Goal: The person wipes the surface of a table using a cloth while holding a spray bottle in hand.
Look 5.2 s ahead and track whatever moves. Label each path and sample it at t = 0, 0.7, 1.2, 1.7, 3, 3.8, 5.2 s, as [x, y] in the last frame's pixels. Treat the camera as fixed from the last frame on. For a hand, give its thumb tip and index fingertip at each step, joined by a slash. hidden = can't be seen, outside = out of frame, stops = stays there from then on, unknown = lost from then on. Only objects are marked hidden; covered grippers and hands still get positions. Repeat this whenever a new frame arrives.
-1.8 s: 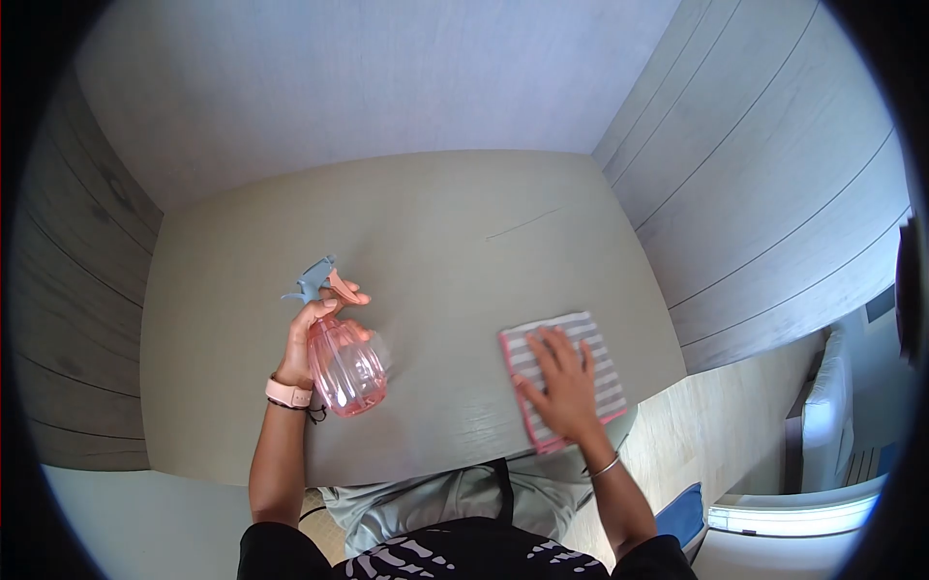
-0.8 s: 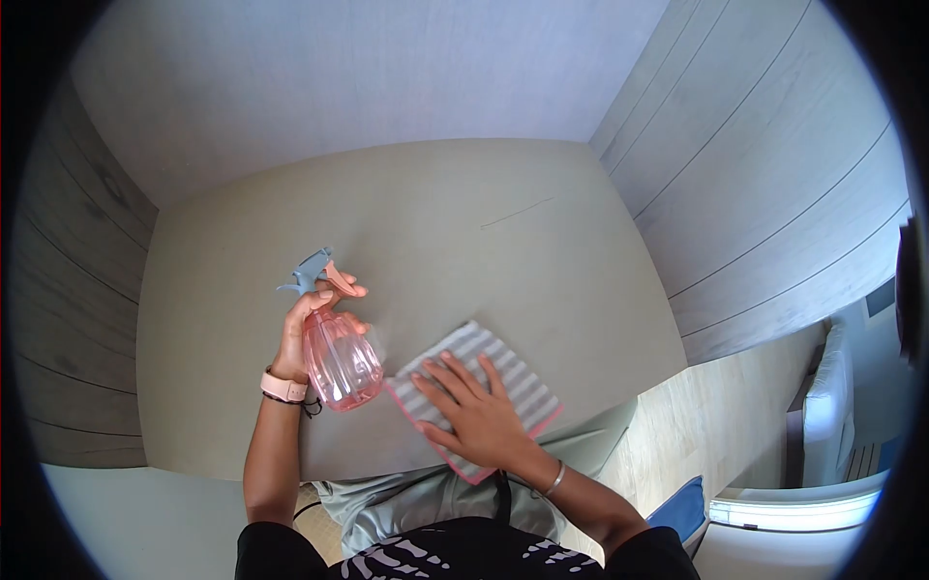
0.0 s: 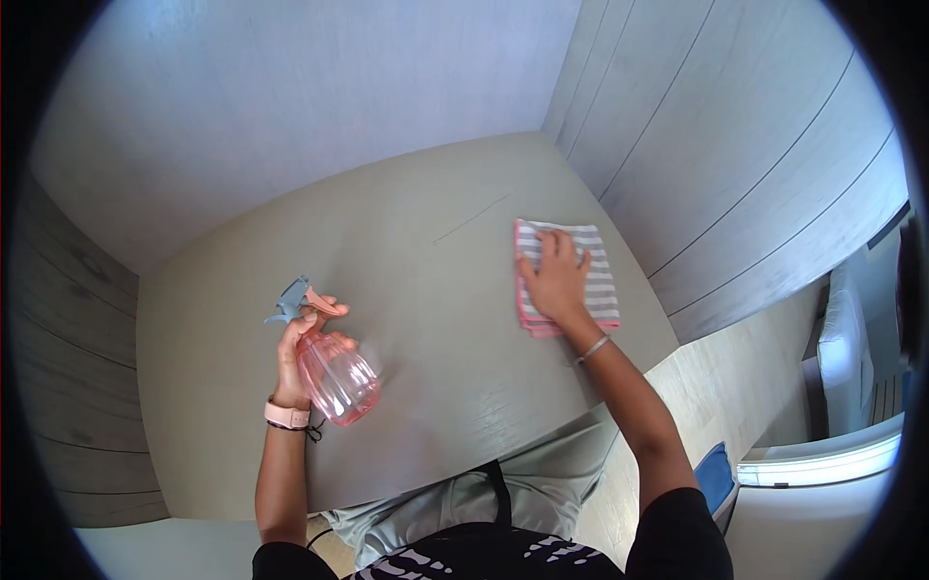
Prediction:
pink spray bottle: [331, 361] [408, 339] [411, 343] [411, 340] [415, 345] stops
striped cloth with pink trim: [565, 277] [498, 231] [577, 220] [606, 272] [618, 319] [563, 374] [594, 324]
left hand: [306, 316]/[328, 299] [400, 290]/[418, 279] [401, 294]/[417, 284] [402, 291]/[421, 288] [406, 296]/[427, 292] stops
right hand: [523, 258]/[544, 233] [451, 230]/[458, 204] [542, 206]/[550, 186] [574, 260]/[581, 236] [583, 309]/[596, 281] [521, 377]/[535, 342] [557, 322]/[565, 290]

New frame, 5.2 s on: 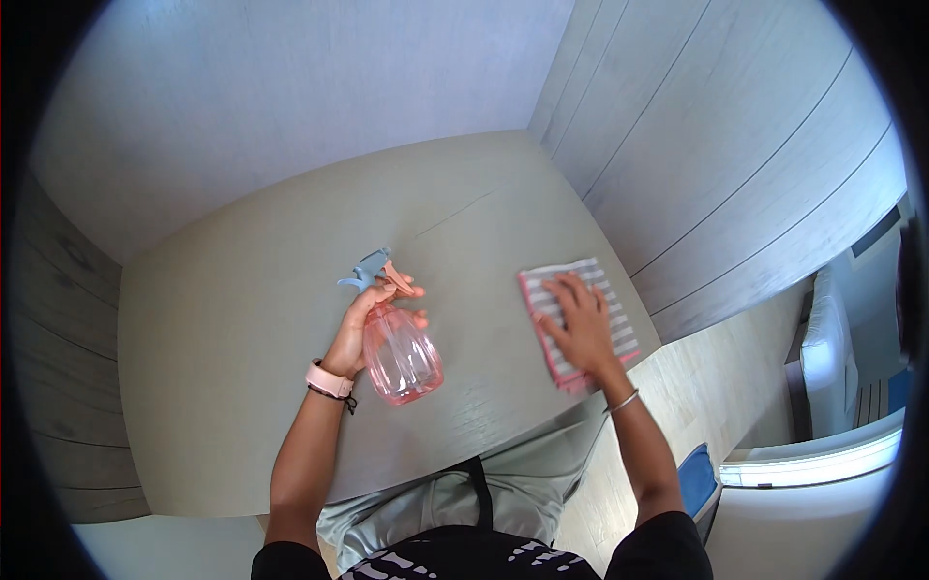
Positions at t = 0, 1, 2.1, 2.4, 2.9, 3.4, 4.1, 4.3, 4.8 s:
pink spray bottle: [396, 336] [396, 336] [395, 342] [429, 366] [384, 415] [260, 327] [264, 307] [259, 303] [255, 300]
striped cloth with pink trim: [578, 322] [500, 290] [516, 315] [527, 391] [602, 345] [475, 287] [601, 313] [606, 263] [405, 291]
left hand: [386, 283]/[408, 281] [388, 282]/[408, 279] [391, 286]/[412, 285] [449, 312]/[457, 311] [407, 370]/[417, 360] [253, 272]/[283, 264] [260, 250]/[290, 248] [250, 242]/[279, 238] [242, 247]/[267, 243]
right hand: [540, 319]/[549, 285] [455, 293]/[461, 256] [466, 323]/[474, 283] [466, 410]/[472, 366] [572, 323]/[594, 297] [404, 283]/[435, 236] [566, 304]/[573, 268] [573, 238]/[590, 220] [358, 310]/[358, 263]

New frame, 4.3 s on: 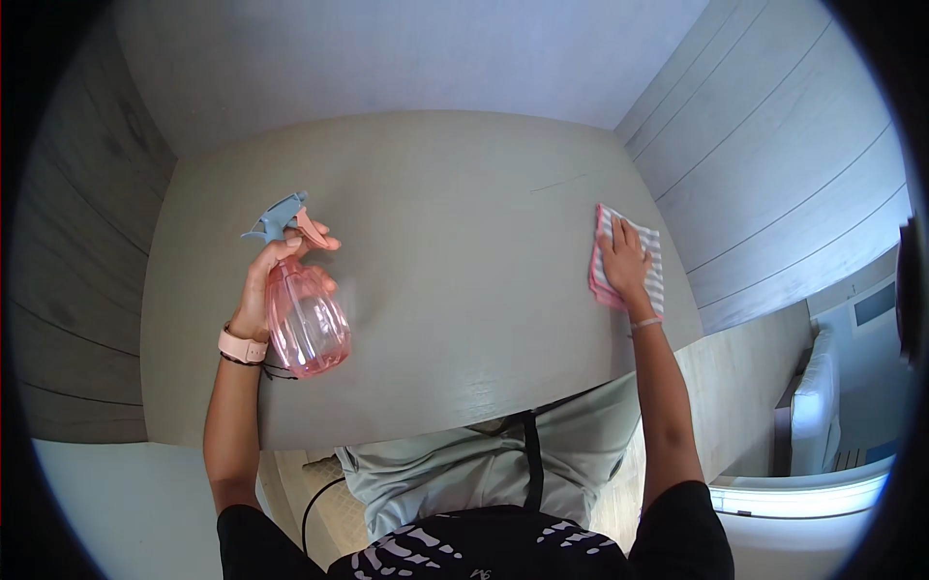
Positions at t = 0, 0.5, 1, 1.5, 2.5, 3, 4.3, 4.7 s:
pink spray bottle: [302, 302] [292, 294] [295, 300] [297, 303] [298, 303] [277, 370] [251, 357] [217, 399]
striped cloth with pink trim: [626, 262] [451, 285] [586, 286] [557, 193] [410, 173] [343, 196] [346, 266] [374, 471]
left hand: [291, 236]/[320, 229] [276, 238]/[302, 230] [281, 242]/[307, 234] [286, 249]/[310, 242] [289, 245]/[318, 241] [254, 321]/[280, 305] [210, 347]/[221, 326] [177, 378]/[195, 358]
right hand: [599, 235]/[614, 218] [400, 302]/[399, 253] [550, 282]/[560, 243] [516, 171]/[536, 154] [366, 175]/[363, 152] [298, 223]/[284, 187] [305, 285]/[292, 240] [349, 494]/[312, 465]

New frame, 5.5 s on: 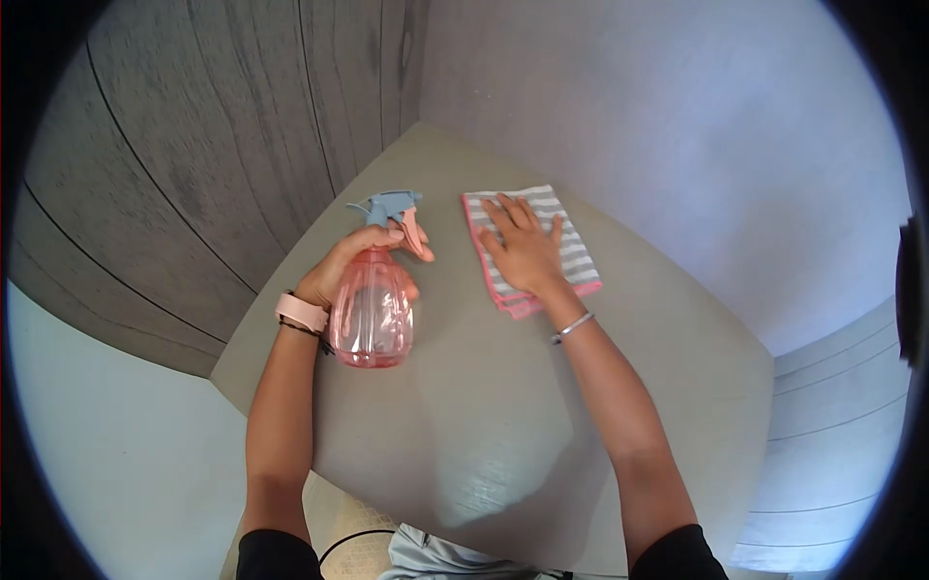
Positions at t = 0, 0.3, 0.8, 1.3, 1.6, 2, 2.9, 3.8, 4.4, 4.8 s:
pink spray bottle: [374, 290] [375, 262] [398, 260] [420, 291] [422, 309] [353, 296] [310, 273] [385, 332] [421, 340] [398, 297]
striped cloth with pink trim: [530, 248] [432, 184] [511, 175] [652, 263] [694, 310] [596, 325] [515, 226] [521, 527] [641, 468] [540, 417]
left hand: [397, 231]/[419, 241] [398, 208]/[421, 219] [415, 202]/[440, 211] [438, 225]/[458, 232] [447, 242]/[469, 248] [353, 218]/[404, 218] [290, 196]/[350, 189] [385, 253]/[437, 247] [429, 265]/[467, 258] [371, 237]/[373, 201]
right hand: [482, 231]/[489, 201] [388, 191]/[386, 163] [465, 168]/[469, 145] [617, 244]/[621, 218] [666, 280]/[678, 261] [543, 301]/[557, 262] [460, 209]/[475, 178] [449, 552]/[437, 507] [591, 464]/[607, 422] [457, 403]/[502, 334]

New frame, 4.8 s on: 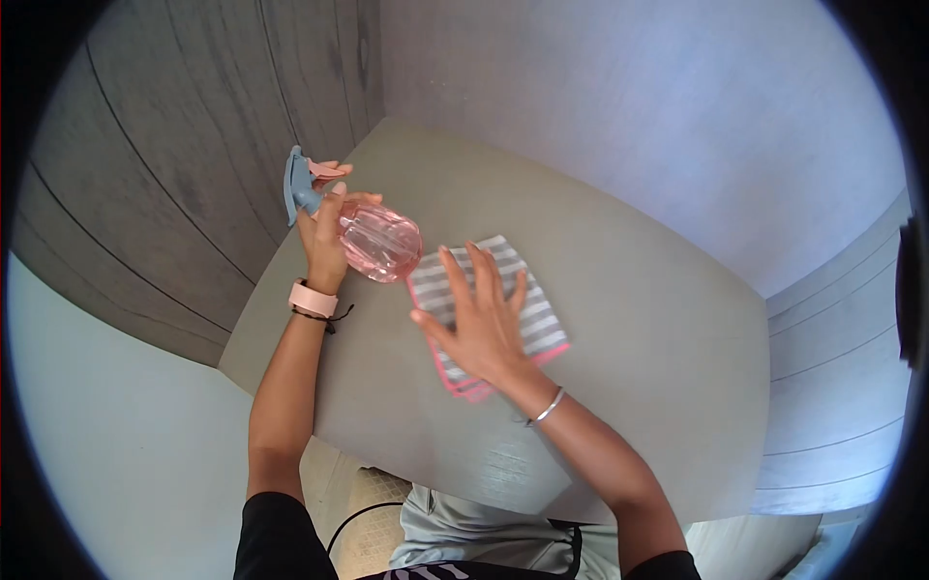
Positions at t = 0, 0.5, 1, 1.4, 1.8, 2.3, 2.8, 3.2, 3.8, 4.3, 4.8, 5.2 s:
pink spray bottle: [361, 229] [329, 207] [304, 217] [296, 218] [294, 223] [463, 161] [629, 138] [616, 126] [415, 198] [443, 237] [486, 234] [501, 253]
striped cloth with pink trim: [486, 315] [438, 292] [406, 302] [418, 281] [419, 248] [536, 299] [645, 184] [697, 203] [668, 230] [592, 254] [616, 249] [619, 212]
left hand: [337, 184]/[338, 164] [321, 187]/[301, 172] [307, 196]/[276, 176] [306, 199]/[271, 174] [301, 204]/[267, 178] [489, 134]/[445, 93] [644, 122]/[623, 81] [628, 107]/[609, 69] [410, 172]/[392, 152] [433, 199]/[433, 183] [483, 185]/[492, 183] [502, 205]/[512, 207]
right hand: [419, 315]/[449, 254] [284, 276]/[336, 186] [373, 295]/[402, 243] [386, 292]/[390, 253] [383, 251]/[394, 216] [474, 331]/[454, 292] [602, 169]/[595, 154] [670, 185]/[665, 171] [648, 215]/[651, 205] [563, 256]/[566, 232] [589, 246]/[593, 228] [594, 201]/[601, 186]

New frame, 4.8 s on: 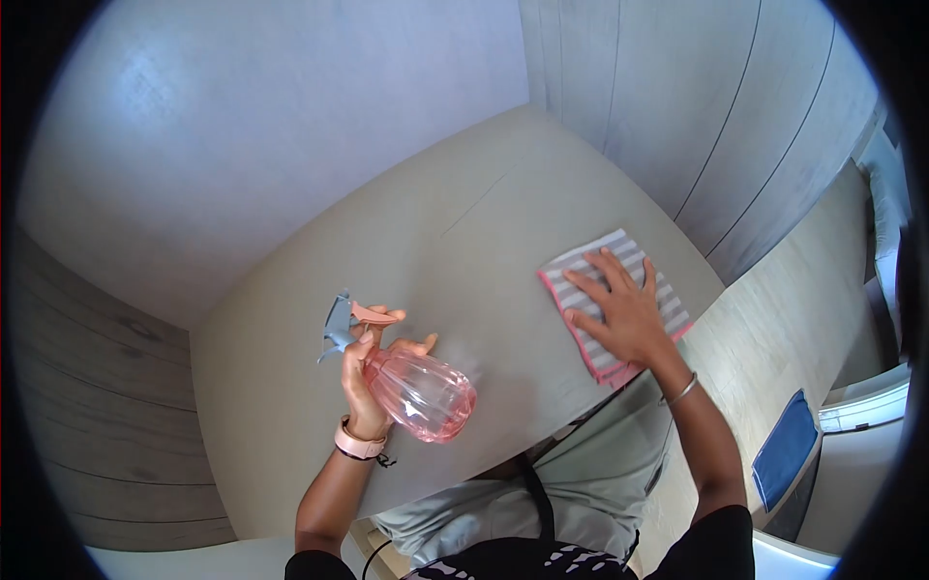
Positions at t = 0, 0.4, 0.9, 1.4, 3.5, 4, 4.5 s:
pink spray bottle: [402, 384] [437, 396] [435, 375] [425, 334] [449, 304] stops
striped cloth with pink trim: [615, 306] [605, 225] [550, 152] [616, 222] [590, 366] [618, 225] [451, 246]
left hand: [356, 334]/[379, 308] [399, 349]/[425, 328] [399, 335]/[404, 296] [431, 307]/[407, 271] unknown
right hand: [571, 317]/[571, 277] [563, 223]/[566, 190] [509, 149]/[512, 127] [580, 224]/[577, 193] [549, 380]/[548, 329] [573, 218]/[580, 185] [416, 268]/[401, 243]

